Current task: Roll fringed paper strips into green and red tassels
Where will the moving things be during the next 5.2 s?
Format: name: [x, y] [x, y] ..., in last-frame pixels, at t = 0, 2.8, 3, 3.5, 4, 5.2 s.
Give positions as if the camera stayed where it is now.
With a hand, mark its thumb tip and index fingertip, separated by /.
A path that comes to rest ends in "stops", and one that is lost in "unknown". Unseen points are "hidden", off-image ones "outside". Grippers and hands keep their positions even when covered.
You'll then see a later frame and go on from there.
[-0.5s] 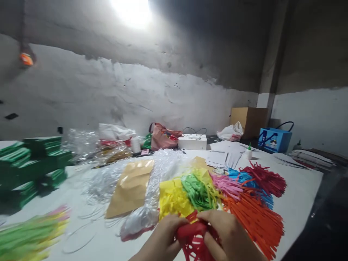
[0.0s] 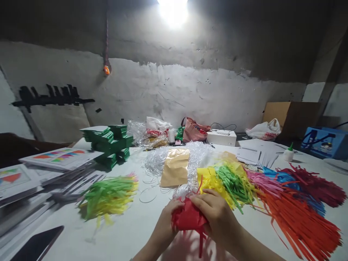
red fringed paper sheet: [189, 217] [190, 227] [189, 226] [190, 225] [192, 232] [189, 229]
left hand: [188, 216]/[190, 208] [189, 246]/[187, 250] unknown
right hand: [199, 210]/[188, 201] [202, 232]/[200, 242] [201, 234]/[200, 242] [200, 232]/[195, 236] [206, 224]/[205, 229] [191, 223]/[196, 234]

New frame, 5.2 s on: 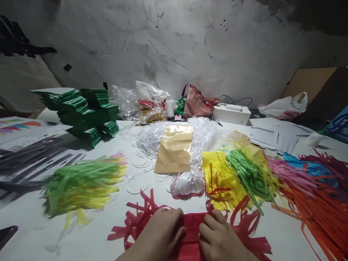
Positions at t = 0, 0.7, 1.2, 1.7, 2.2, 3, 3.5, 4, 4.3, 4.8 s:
red fringed paper sheet: [191, 233] [198, 232] [195, 231] [192, 232] [196, 230] [198, 231] [196, 230] [195, 230] [195, 230] [199, 229]
left hand: [178, 226]/[179, 227] [192, 239]/[186, 246] [179, 224]/[178, 234] [179, 222]/[179, 232] [192, 230]/[187, 240] [183, 225]/[184, 231] [193, 232]/[188, 238] [188, 228]/[188, 234] [189, 229]/[185, 234] [193, 229]/[188, 238]
right hand: [196, 230]/[202, 243] [207, 228]/[211, 236] [212, 219]/[211, 225] [204, 223]/[207, 233] [203, 226]/[205, 234] [213, 220]/[212, 223] [202, 229]/[206, 238] [202, 224]/[204, 237] [207, 225]/[208, 235] [210, 226]/[210, 235]

